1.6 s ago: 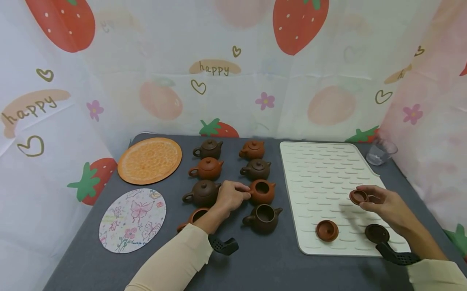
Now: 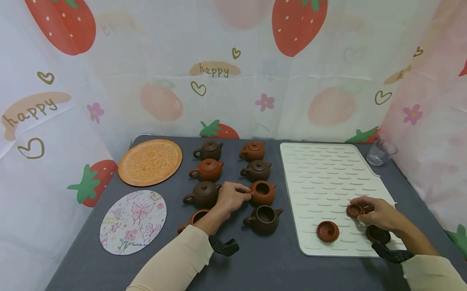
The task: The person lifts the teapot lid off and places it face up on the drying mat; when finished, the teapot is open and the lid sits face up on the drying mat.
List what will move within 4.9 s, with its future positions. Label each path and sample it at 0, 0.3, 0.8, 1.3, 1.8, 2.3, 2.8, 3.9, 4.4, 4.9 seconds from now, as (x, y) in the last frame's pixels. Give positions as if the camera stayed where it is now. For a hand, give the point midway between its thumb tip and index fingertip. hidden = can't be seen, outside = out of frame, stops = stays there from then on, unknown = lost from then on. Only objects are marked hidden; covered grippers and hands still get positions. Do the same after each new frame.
left hand: (248, 190) (247, 190) (247, 190) (247, 190) (247, 190) (247, 188) (242, 179) (190, 175) (189, 185) (190, 189)
right hand: (341, 206) (341, 207) (345, 208) (345, 209) (345, 208) (349, 197) (350, 183) (325, 176) (309, 171) (279, 166)

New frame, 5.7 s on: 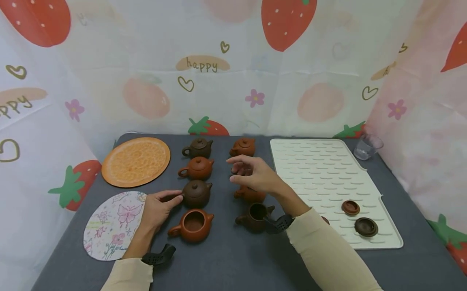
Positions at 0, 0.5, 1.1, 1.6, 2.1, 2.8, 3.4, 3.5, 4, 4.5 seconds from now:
dark brown clay teapot lid: (196, 186) (196, 186) (196, 186) (194, 188) (194, 188) (196, 182) (202, 178) (202, 177) (208, 171) (220, 169)
right hand: (226, 169) (206, 173) (197, 179) (194, 183) (193, 182) (200, 178) (205, 169) (205, 169) (208, 167) (218, 167)

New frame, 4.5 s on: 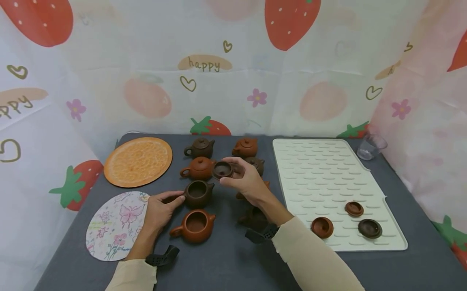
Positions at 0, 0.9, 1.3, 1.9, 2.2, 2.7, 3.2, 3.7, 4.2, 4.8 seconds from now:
dark brown clay teapot lid: (223, 170) (264, 169) (283, 172) (306, 176) (309, 180) (312, 187) (315, 194) (316, 199) (318, 202) (321, 204)
right hand: (220, 168) (257, 168) (276, 170) (297, 174) (300, 177) (301, 183) (305, 190) (305, 194) (308, 197) (311, 199)

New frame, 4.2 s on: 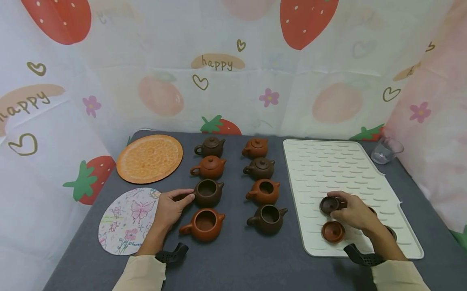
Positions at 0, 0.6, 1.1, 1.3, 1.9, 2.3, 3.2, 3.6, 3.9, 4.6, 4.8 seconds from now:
right hand: (319, 200) (321, 202) (321, 200) (322, 199) (325, 182) (317, 168) (281, 151) (269, 152) (262, 155) (257, 160) (257, 161)

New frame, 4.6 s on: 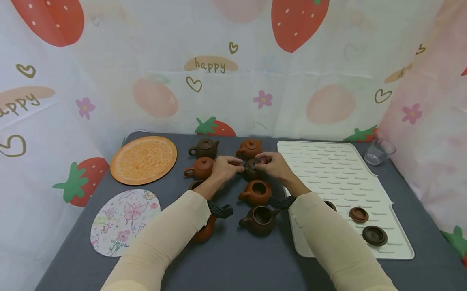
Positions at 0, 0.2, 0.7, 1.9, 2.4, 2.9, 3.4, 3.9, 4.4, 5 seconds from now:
small dark brown teapot lid: (252, 165) (252, 165) (253, 165) (258, 159) (263, 158) (267, 155) (276, 155) (293, 156) (314, 160) (338, 167)
right hand: (251, 161) (250, 162) (250, 161) (257, 156) (260, 151) (258, 154) (267, 155) (283, 155) (303, 159) (325, 166)

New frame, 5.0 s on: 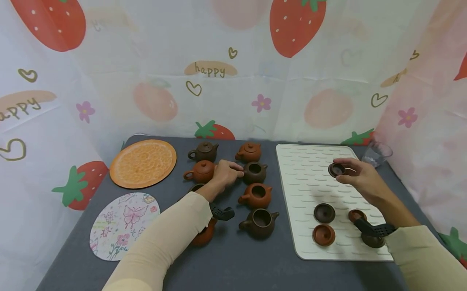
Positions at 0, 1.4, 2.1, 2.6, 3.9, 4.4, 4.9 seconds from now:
small dark brown teapot lid: (336, 170) (350, 195) stops
left hand: (241, 169) (240, 169) (240, 170) (241, 166) (209, 147) (193, 156) (191, 166)
right hand: (323, 168) (336, 191) (336, 192) (340, 179) (321, 164) (311, 163) (295, 160)

